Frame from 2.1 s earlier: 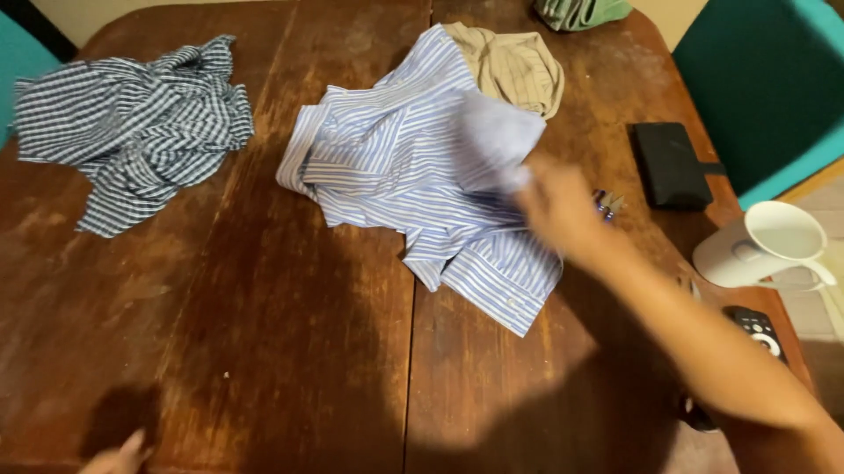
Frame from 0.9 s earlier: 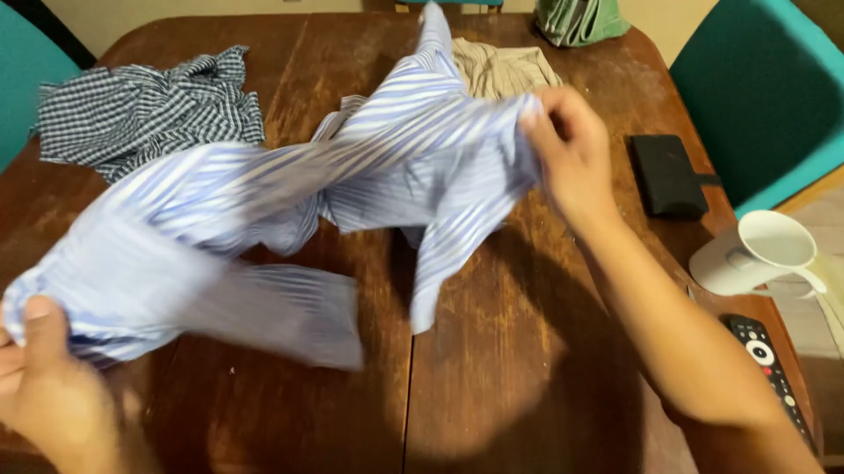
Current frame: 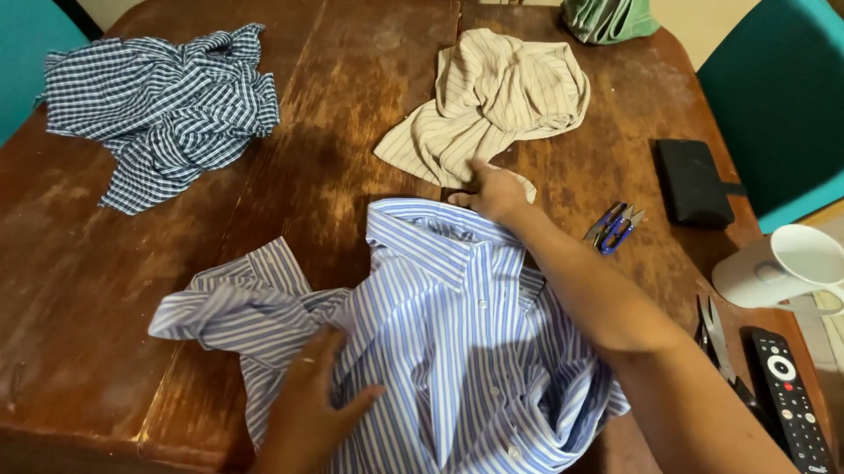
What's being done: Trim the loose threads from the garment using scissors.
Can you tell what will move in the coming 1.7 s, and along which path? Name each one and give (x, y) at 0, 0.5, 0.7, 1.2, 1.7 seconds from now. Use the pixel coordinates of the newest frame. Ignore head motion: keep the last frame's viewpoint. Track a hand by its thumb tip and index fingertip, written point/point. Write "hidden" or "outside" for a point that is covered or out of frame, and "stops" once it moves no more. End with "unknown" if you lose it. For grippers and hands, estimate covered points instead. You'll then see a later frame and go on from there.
blue and white striped shirt: (422, 355) (426, 323) (431, 310) (446, 320) (627, 416)
beige striped garment: (485, 105) (514, 104) (514, 104) (514, 104) hidden
left hand: (374, 380)/(338, 329) (370, 297)/(363, 271) (416, 228)/(396, 206) (344, 211)/(350, 202) (204, 363)/(222, 358)
right hand: (458, 194)/(466, 161) (594, 177)/(610, 150) (503, 208)/(518, 200) (607, 216)/(575, 199) outside

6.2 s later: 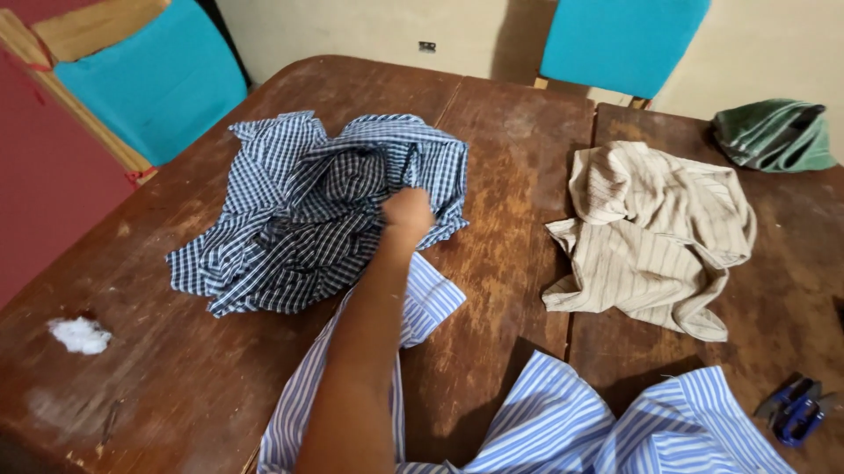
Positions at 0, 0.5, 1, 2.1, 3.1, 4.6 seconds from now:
dark checkered collar strip: (402, 178) (230, 35) (575, 380) outside outside outside
dark checkered shirt: (316, 204) (333, 206) stops
left hand: (422, 206)/(420, 207) outside (486, 449)/(477, 447) outside outside outside

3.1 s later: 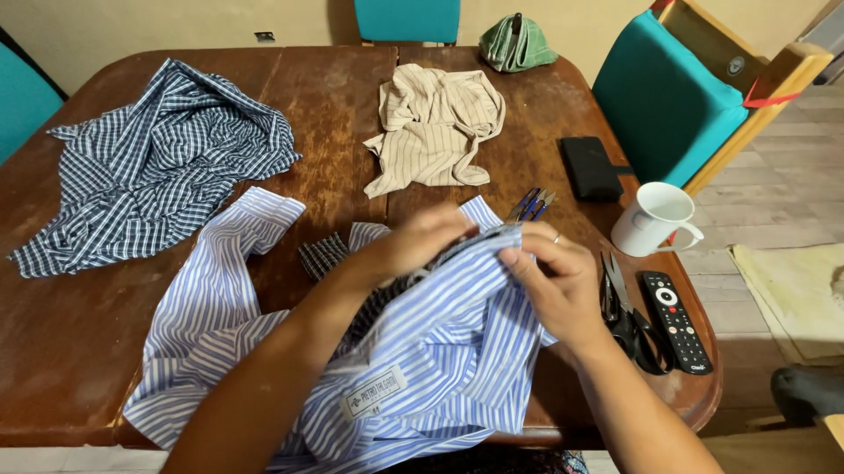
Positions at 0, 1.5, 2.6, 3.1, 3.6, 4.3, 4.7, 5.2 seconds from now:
blue and white striped shirt: (396, 349) (421, 337) (373, 348) (392, 360) (407, 356) (394, 355) (382, 348) (385, 358)
dark checkered collar strip: (389, 290) (443, 240) (405, 269) (417, 277) (433, 261) (357, 331) (209, 451) (236, 414)
left hand: (478, 222)/(486, 235) (398, 326)/(376, 312) (305, 357)/(297, 356) (294, 427)/(263, 363) (320, 419)/(305, 377) (247, 424)/(223, 438) (245, 397)/(217, 420) (252, 393)/(250, 382)
right hand: (499, 253)/(495, 253) (584, 188)/(596, 190) unknown

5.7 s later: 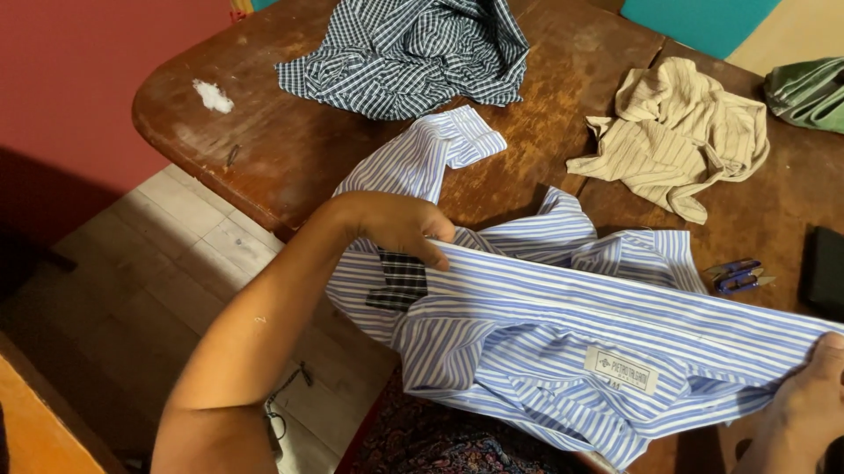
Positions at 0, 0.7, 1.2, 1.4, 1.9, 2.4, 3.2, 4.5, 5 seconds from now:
blue and white striped shirt: (547, 323) (547, 322) (548, 324) (548, 324) (547, 324) (546, 323) (525, 307) (531, 331) (540, 330)
dark checkered collar strip: (401, 280) (403, 286) (403, 287) (402, 287) (401, 286) (401, 287) (405, 268) (538, 245) (547, 243)
left hand: (446, 266)/(426, 261) (442, 273)/(432, 267) (440, 274)/(429, 266) (441, 273)/(428, 267) (439, 275)/(428, 268) (440, 275)/(429, 268) (435, 253)/(421, 256) (404, 196)/(412, 189) (412, 215)/(409, 191)
right hand: (837, 335)/(814, 338) (839, 332)/(807, 330) (842, 331)/(811, 334) (843, 331)/(809, 333) (842, 335)/(813, 340) (837, 331)/(813, 339) (824, 342)/outside outside (718, 300)/(727, 293)

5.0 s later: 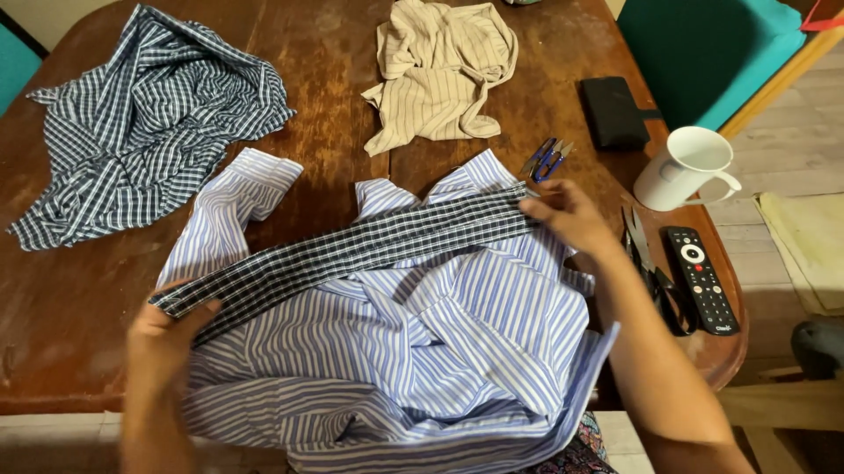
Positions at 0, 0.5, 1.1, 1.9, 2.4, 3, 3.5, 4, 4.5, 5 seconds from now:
dark checkered collar strip: (363, 248) (382, 220) (388, 223) (390, 222) (389, 222) (388, 221) (389, 221) (397, 224) stops
left hand: (217, 308)/(200, 287) (240, 272)/(223, 272) (232, 271)/(222, 268) (219, 270)/(220, 270) (218, 270)/(220, 271) (219, 270)/(221, 271) (221, 273)/(217, 269) (378, 249)/(374, 242) (373, 252)/(363, 253) (115, 376)/(80, 342)
right hand: (524, 203)/(535, 187) (543, 191)/(552, 173) (534, 194)/(541, 184) (538, 192)/(544, 182) (539, 193)/(545, 182) (539, 192)/(545, 183) (538, 192)/(544, 183) (537, 195)/(542, 184) (537, 194)/(542, 184) (532, 198)/(533, 187)

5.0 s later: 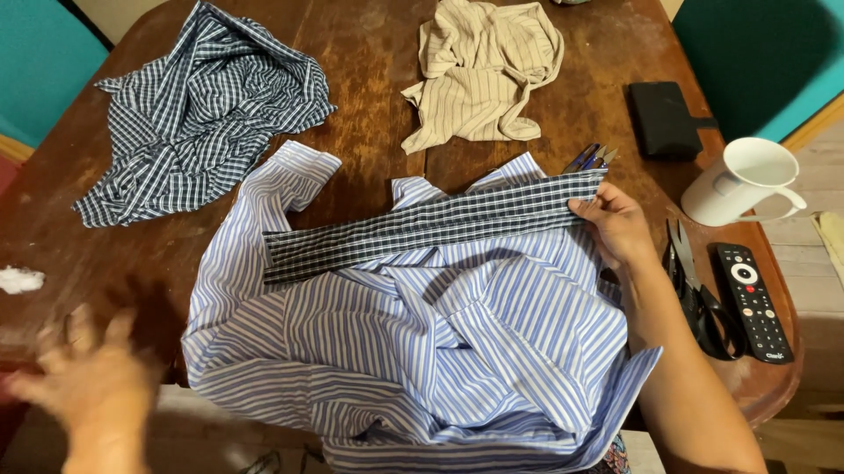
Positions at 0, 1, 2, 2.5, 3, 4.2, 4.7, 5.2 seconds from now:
dark checkered collar strip: (433, 225) (502, 108) (513, 174) (481, 183) (472, 201) (480, 196) (461, 205) (500, 197)
left hand: (158, 349)/(130, 315) (487, 154)/(474, 173) (504, 261)/(473, 275) (476, 260)/(473, 252) (477, 262)/(466, 277) (464, 255)/(443, 266) (487, 271)/(483, 257) (477, 270)/(456, 275)
right hand: (571, 204)/(573, 192) (506, 163)/(511, 126) (536, 56)/(528, 53) (509, 88)/(511, 76) (473, 208)/(499, 185) (475, 216)/(498, 222) (467, 242)/(490, 227) (520, 152)/(529, 131)

